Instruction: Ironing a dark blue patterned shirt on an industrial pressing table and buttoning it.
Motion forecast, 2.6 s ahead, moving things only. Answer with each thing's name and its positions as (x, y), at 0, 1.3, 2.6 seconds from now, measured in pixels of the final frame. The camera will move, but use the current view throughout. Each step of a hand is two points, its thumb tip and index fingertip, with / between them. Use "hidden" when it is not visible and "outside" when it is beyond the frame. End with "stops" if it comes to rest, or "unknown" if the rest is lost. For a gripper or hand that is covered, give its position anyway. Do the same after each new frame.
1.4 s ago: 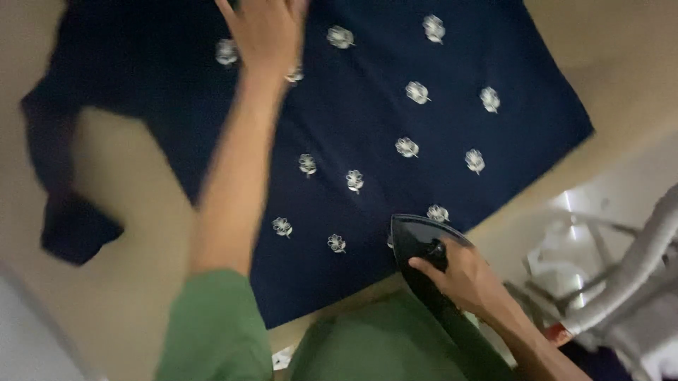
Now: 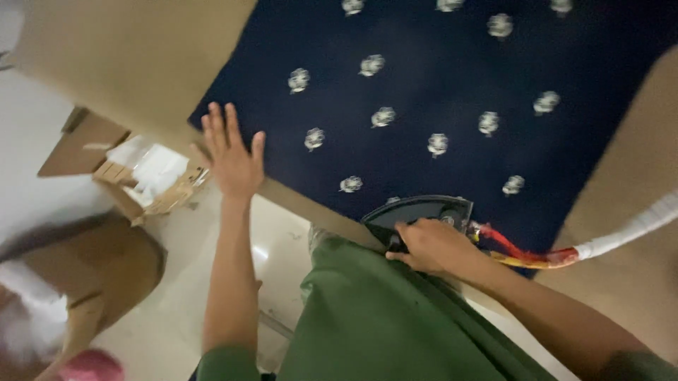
black steam iron: (424, 224) (490, 217) outside
left hand: (263, 132)/(231, 104) (454, 204)/(459, 183) (218, 100)/(199, 109)
right hand: (395, 263)/(401, 235) (487, 184)/(505, 192) (541, 255)/(537, 275)

